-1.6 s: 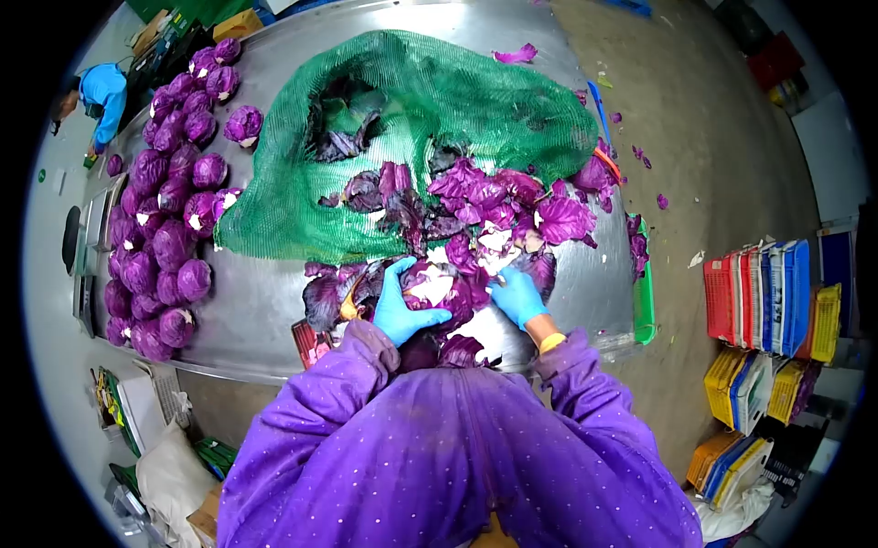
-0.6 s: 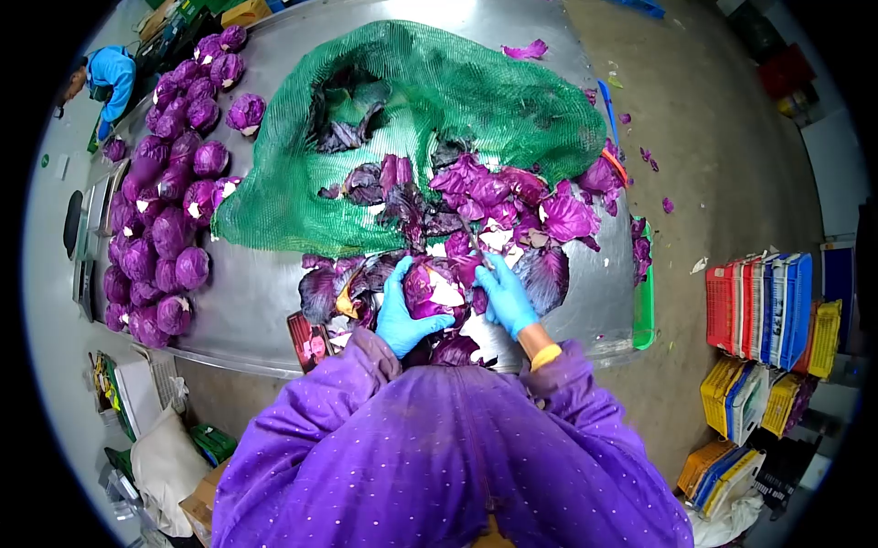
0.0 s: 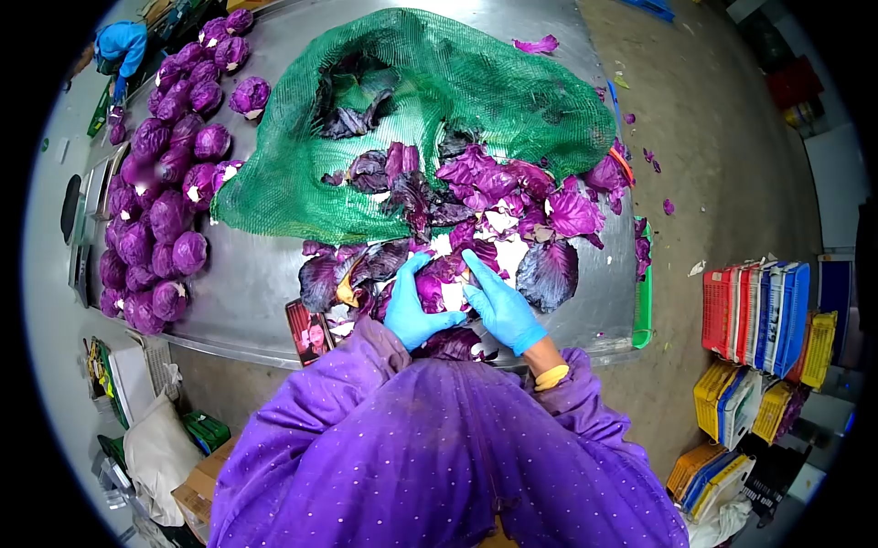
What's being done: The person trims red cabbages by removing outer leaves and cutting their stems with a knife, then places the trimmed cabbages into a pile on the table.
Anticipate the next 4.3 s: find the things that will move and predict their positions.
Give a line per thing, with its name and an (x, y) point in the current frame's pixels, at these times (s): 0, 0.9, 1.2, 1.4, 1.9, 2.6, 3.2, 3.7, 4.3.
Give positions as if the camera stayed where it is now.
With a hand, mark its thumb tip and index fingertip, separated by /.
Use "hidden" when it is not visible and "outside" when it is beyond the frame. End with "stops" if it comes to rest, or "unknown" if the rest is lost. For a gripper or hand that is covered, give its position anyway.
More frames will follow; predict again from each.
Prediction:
red cabbage: (442, 286) (431, 298) (437, 292) (434, 292) (441, 296) (447, 300) (442, 300) (435, 307) (423, 280)
knife with wooden handle: (466, 279) (470, 287) (471, 289) (472, 291) (478, 260) (510, 248) (457, 274) (467, 280) (513, 248)
left hand: (461, 321)/(423, 255) (448, 311)/(406, 274) (460, 319)/(417, 265) (454, 317)/(410, 274) (456, 319)/(415, 268) (465, 327)/(430, 267) (453, 325)/(441, 270) (446, 336)/(426, 278) (419, 287)/(403, 237)
right hand: (464, 293)/(470, 254) (481, 280)/(482, 262) (450, 301)/(479, 245) (449, 297)/(463, 272) (471, 265)/(476, 249) (495, 257)/(499, 257) (460, 299)/(461, 278) (456, 292)/(463, 272) (494, 258)/(509, 237)

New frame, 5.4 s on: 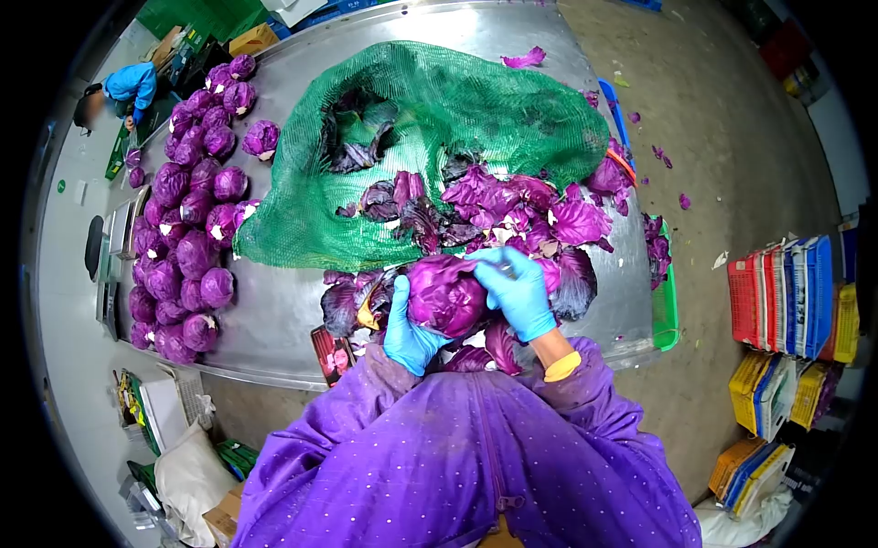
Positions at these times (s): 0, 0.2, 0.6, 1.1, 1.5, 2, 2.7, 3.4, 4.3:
red cabbage: (444, 296) (438, 292) (427, 285) (437, 278) (450, 289) (453, 289) (456, 286) (461, 282) (437, 291)
knife with wooden handle: (503, 267) (556, 240) (450, 279) (493, 272) (497, 266) (469, 279) (485, 261) (499, 244) (529, 280)
left hand: (396, 276)/(443, 266) (390, 275)/(435, 265) (392, 272)/(420, 263) (385, 267)/(442, 263) (409, 275)/(452, 277) (428, 272)/(459, 275) (424, 275)/(454, 277) (425, 273)/(455, 275) (432, 296)/(410, 274)
right hand: (477, 269)/(476, 263) (523, 240)/(528, 241) (439, 296)/(447, 279) (465, 300)/(479, 242) (474, 278)/(477, 262) (472, 293)/(490, 256) (483, 280)/(488, 258) (501, 253)/(495, 252) (532, 254)/(524, 269)

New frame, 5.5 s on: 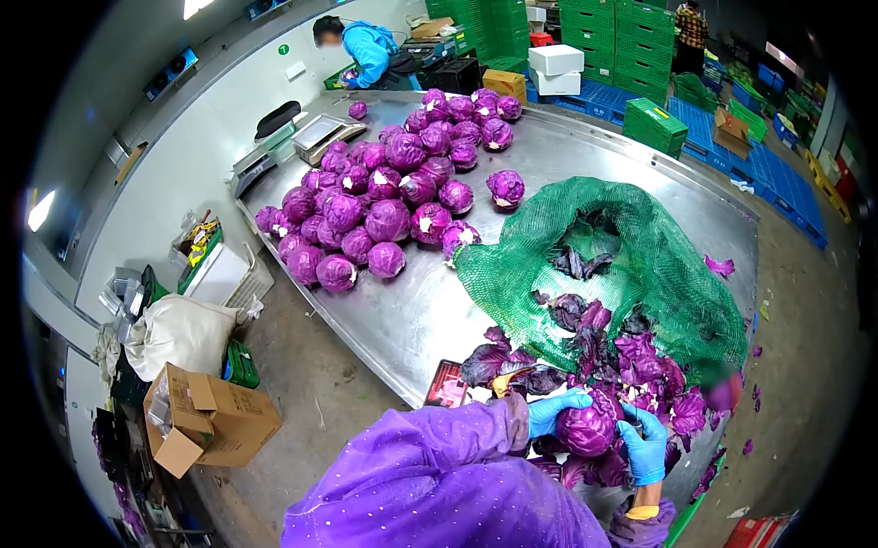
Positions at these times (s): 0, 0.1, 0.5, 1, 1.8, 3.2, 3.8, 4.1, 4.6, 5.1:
red cabbage: (587, 425) (587, 426) (591, 430) (597, 428) (591, 424) (610, 407) (602, 395) (601, 391) (581, 399) (591, 395)
knife with wooden handle: (630, 418) (630, 419) (641, 426) (660, 411) (630, 411) (655, 407) (675, 421) (683, 430) (730, 433) (644, 396)
left hand: (588, 399)/(597, 393) (587, 397)/(597, 396) (595, 402)/(598, 408) (597, 417)/(611, 396) (592, 406)/(609, 394) (605, 391)/(610, 384) (581, 379)/(592, 370) (575, 368)/(598, 368) (556, 360)/(599, 374) (569, 373)/(605, 393)
right hand: (618, 426)/(627, 405) (617, 429)/(623, 412) (635, 421)/(635, 421) (648, 415)/(663, 391) (606, 424)/(618, 391) (627, 410)/(649, 385) (658, 410)/(655, 414) (668, 419)/(667, 425) (728, 416)/(729, 411) (619, 416)/(633, 377)

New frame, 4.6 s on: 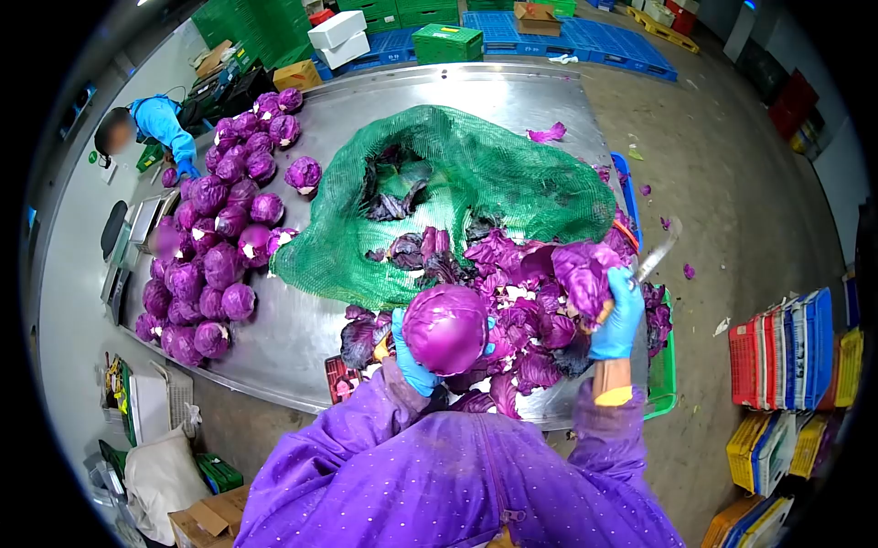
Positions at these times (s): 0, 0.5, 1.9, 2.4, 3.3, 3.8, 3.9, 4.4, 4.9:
red cabbage: (444, 329) (438, 324) (163, 298) (169, 322) stops
red cabbage: (207, 195) (207, 195) (207, 195) (207, 195) (204, 192) (210, 184) (217, 184) (334, 250) (395, 293)
knife with wooden handle: (632, 281) (492, 296) (492, 318) (497, 328) (473, 319) (482, 319) (483, 313) (387, 244) (449, 281)
left hand: (397, 307)/(451, 296) (406, 314)/(462, 311) (152, 294)/(160, 314) (170, 317)/(182, 326) (221, 186)/(187, 195) (226, 189)/(191, 180) (230, 194)/(196, 175) (317, 289)/(297, 217) (386, 337)/(347, 260)
right hand: (616, 266)/(617, 260) (473, 331)/(472, 284) (480, 318)/(477, 323) (485, 328)/(483, 333) (463, 316)/(461, 323) (470, 318)/(467, 323) (468, 314)/(467, 319) (385, 241)/(370, 253) (440, 299)/(426, 284)

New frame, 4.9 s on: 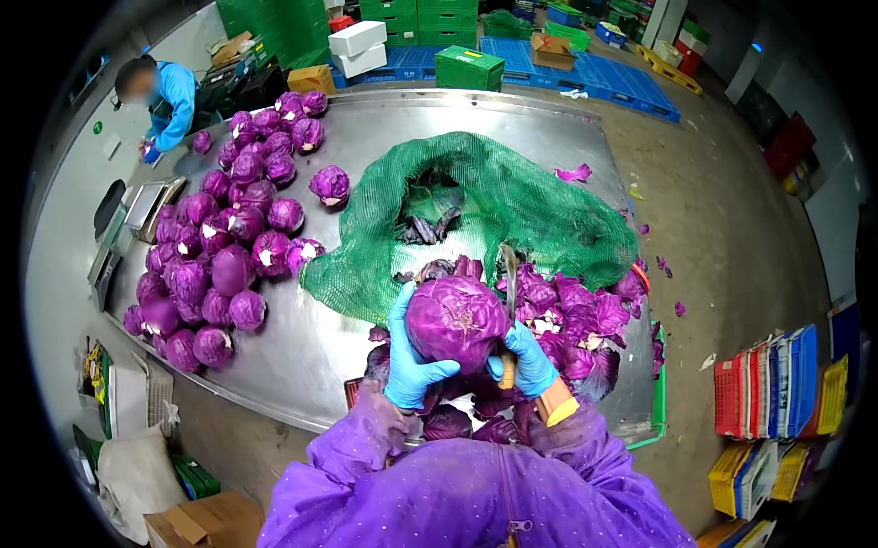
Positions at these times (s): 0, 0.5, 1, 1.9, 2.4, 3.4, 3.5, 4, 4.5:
red cabbage: (456, 323) (457, 340) (477, 350) (471, 359) (462, 350) (469, 358) stops
knife with wooden handle: (510, 315) (515, 337) (535, 348) (520, 356) (483, 350) (482, 344) (481, 346) (490, 312) (511, 331)
left hand: (462, 370)/(410, 287) (474, 383)/(419, 302) (446, 350)/(463, 335) (481, 367)/(442, 335) (481, 374)/(434, 326) (480, 384)/(448, 329) (478, 385)/(446, 332) (480, 389)/(450, 334) (480, 391)/(457, 332)
right hand: (506, 332)/(482, 316) (485, 354)/(493, 302) (517, 359)/(517, 319) (501, 360)/(509, 334) (490, 361)/(498, 325) (491, 354)/(495, 320) (489, 356)/(490, 321) (495, 319)/(491, 307) (498, 330)/(528, 298)

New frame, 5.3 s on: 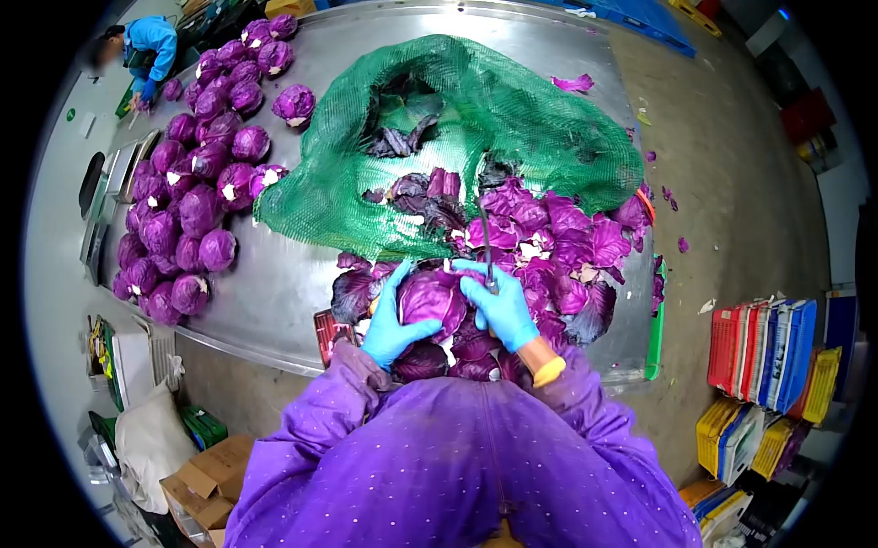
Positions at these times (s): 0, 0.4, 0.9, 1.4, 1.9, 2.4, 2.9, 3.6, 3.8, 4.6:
red cabbage: (432, 301) (433, 309) (432, 311) (428, 304) (450, 299) (455, 292) (463, 276) (495, 265) (500, 263) (509, 265)
knife with wooden handle: (490, 271) (494, 294) (429, 284) (467, 300) (483, 279) (546, 284) (516, 276) (528, 306) (526, 307) (531, 286)
left hand: (440, 327)/(408, 264) (450, 326)/(411, 276) (441, 322)/(417, 270) (431, 311)/(416, 268) (454, 308)/(442, 259) (421, 278)/(441, 265) (433, 266)/(442, 272) (512, 268)/(478, 233) (520, 269)/(486, 228) (530, 266)/(494, 227)
right hand: (463, 282)/(459, 268) (467, 307)/(485, 252) (437, 291)/(437, 278) (447, 316)/(455, 282) (483, 297)/(483, 273) (529, 281)/(541, 244) (487, 286)/(506, 242) (517, 316)/(526, 317) (517, 315)/(523, 315) (533, 298)/(540, 288)

